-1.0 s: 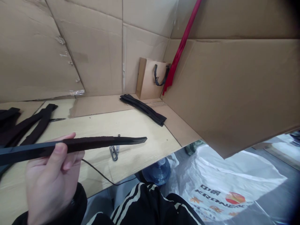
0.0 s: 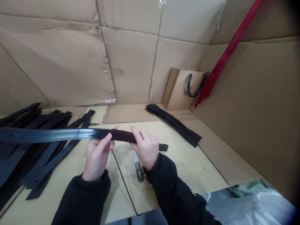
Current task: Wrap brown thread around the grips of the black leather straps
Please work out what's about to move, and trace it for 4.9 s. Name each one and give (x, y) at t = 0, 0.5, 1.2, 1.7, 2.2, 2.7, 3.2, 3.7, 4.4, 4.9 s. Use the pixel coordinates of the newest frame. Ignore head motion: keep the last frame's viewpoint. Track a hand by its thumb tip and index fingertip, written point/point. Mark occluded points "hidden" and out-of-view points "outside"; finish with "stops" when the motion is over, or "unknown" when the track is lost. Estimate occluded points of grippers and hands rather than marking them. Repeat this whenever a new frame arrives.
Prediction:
black leather strap with brown-wrapped grip: (114, 134) (118, 138) (108, 141) (109, 137) (111, 137) (111, 138) (110, 138) (110, 134) (109, 137) (110, 137)
brown thread: (125, 184) (120, 184) (121, 184) (121, 180) (120, 179) (120, 181) (117, 181) (119, 179) stops
left hand: (111, 134)/(115, 130) (117, 140)/(114, 134) (115, 143)/(118, 137) (103, 138)/(110, 128) (108, 137)/(104, 144) (105, 143)/(107, 129) (108, 139)/(106, 136) (102, 139)/(104, 128) (102, 138)/(104, 130) (106, 139)/(109, 130)
right hand: (130, 138)/(131, 127) (132, 140)/(135, 129) (126, 151)/(136, 151) (126, 149)/(133, 142) (130, 145)/(136, 139) (133, 142)/(136, 129) (132, 145)/(140, 145) (134, 145)/(136, 142) (134, 145)/(134, 135) (134, 147)/(130, 134)

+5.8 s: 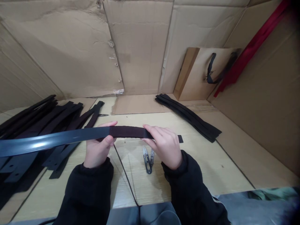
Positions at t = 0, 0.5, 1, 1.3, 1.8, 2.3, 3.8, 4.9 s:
black leather strap with brown-wrapped grip: (114, 131) (114, 131) (113, 134) (109, 128) (111, 130) (112, 127) (116, 128) (115, 129)
left hand: (111, 136)/(114, 122) (111, 136)/(116, 122) (106, 128)/(109, 134) (100, 126)/(111, 121) (100, 132)/(107, 114) (103, 131)/(103, 110) (111, 128)/(107, 135) (108, 136)/(108, 121)
right hand: (141, 138)/(144, 127) (141, 137)/(144, 125) (135, 142)/(147, 136) (142, 141)/(143, 132) (141, 145)/(142, 132) (141, 143)/(143, 130) (145, 137)/(139, 124) (144, 137)/(148, 128)

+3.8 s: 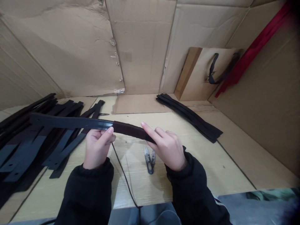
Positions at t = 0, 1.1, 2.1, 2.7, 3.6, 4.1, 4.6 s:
black leather strap with brown-wrapped grip: (118, 128) (117, 129) (118, 177) (133, 175) (127, 166) (128, 172) (125, 174)
brown thread: (125, 174) (127, 178) outside outside outside outside outside
left hand: (113, 128)/(109, 134) (111, 136)/(111, 121) (123, 184)/(127, 166) (123, 183)/(121, 178) (125, 174)/(128, 156) (122, 184)/(124, 155) (117, 178)/(116, 171)
right hand: (148, 137)/(142, 123) (147, 137)/(151, 128) (172, 197)/(164, 166) (182, 195)/(174, 189) (164, 193)/(168, 171) (165, 188)/(158, 166) (150, 203)/(168, 191)

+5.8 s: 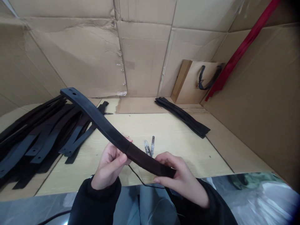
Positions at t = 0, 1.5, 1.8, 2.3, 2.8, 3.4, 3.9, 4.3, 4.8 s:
black leather strap with brown-wrapped grip: (132, 152) (138, 156) (139, 157) (139, 155) (140, 158) (142, 162) (141, 161) (142, 166) (140, 168)
left hand: (128, 153)/(129, 142) (130, 159)/(135, 146) (135, 159)/(140, 149) (136, 153)/(134, 149) (137, 150)/(132, 156) (135, 156)/(134, 161) (135, 156)/(136, 154) (136, 161)/(128, 169) (135, 167)/(139, 156)
right hand: (152, 180)/(154, 165) (153, 166)/(152, 177) (144, 183)/(145, 178) (146, 171)/(142, 168) (149, 167)/(149, 169) (156, 172)/(157, 168) (154, 171)/(156, 167) (150, 173)/(156, 188) (153, 184)/(149, 191)

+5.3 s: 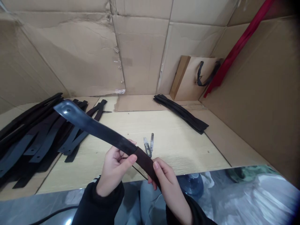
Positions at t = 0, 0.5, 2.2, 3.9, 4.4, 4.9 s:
black leather strap with brown-wrapped grip: (141, 157) (138, 161) (126, 153) hidden (101, 151) (95, 148)
brown thread: (140, 173) hidden (151, 175) hidden (158, 125) (157, 120)
left hand: (136, 152)/(135, 146) (133, 162)/(136, 147) (120, 147)/(124, 147) unknown
right hand: (153, 160)/(150, 176) (147, 170)/(143, 172) (209, 169)/(205, 175) unknown

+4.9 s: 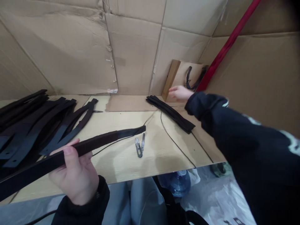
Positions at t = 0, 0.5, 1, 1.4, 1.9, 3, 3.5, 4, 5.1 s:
black leather strap with brown-wrapped grip: (82, 148) (87, 144) (76, 156) (76, 170) (103, 168) (87, 94) (112, 103) (110, 109) (116, 111)
brown thread: (148, 120) (131, 136) (134, 160) (131, 179) (148, 196) (125, 142) (123, 146) (115, 141) (116, 141)
left hand: (72, 144)/(76, 146) (80, 140)/(82, 141) (68, 152)/(77, 149) (65, 167)/(79, 161) (99, 157)/(104, 158) (84, 88)/(90, 89) (110, 96)/(111, 96) (106, 103)/(105, 109) (112, 111)/(111, 110)
right hand: (166, 95)/(166, 95) (155, 129)/(152, 127) (151, 139)/(149, 134) (143, 189)/(141, 184) (156, 194)/(151, 176) (173, 182)/(163, 170) (148, 119)/(147, 111) (141, 122)/(145, 115) (138, 124)/(141, 129)

